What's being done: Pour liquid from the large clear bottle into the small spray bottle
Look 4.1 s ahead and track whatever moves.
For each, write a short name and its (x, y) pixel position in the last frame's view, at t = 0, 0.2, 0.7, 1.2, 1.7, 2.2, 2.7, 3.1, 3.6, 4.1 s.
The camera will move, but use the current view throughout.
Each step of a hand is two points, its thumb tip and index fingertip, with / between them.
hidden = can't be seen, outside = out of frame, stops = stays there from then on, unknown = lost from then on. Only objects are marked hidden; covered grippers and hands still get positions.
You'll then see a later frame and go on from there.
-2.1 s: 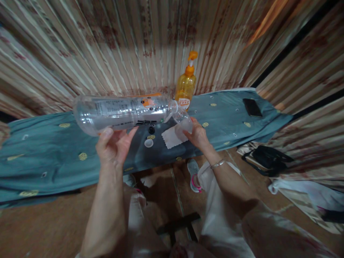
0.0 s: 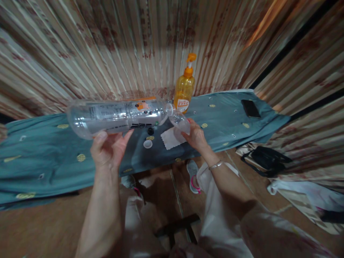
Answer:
left hand: (110, 130)/(107, 124) (110, 132)/(106, 126) (106, 131)/(103, 126) (107, 132)/(104, 124) (104, 134)/(103, 128) stops

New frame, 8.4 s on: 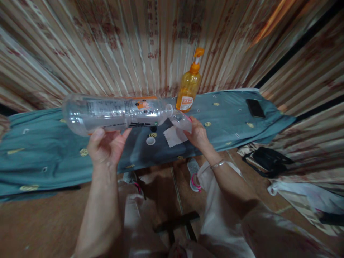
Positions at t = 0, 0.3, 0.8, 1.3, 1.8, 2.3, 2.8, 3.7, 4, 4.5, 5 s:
left hand: (108, 127)/(106, 121) (108, 127)/(106, 124) (108, 126)/(105, 118) (107, 128)/(104, 122) (107, 127)/(104, 119) (108, 127)/(105, 123) (108, 126)/(105, 116) (106, 128)/(105, 126) (106, 129)/(105, 129) (105, 128)/(105, 129) (106, 125)/(104, 124)

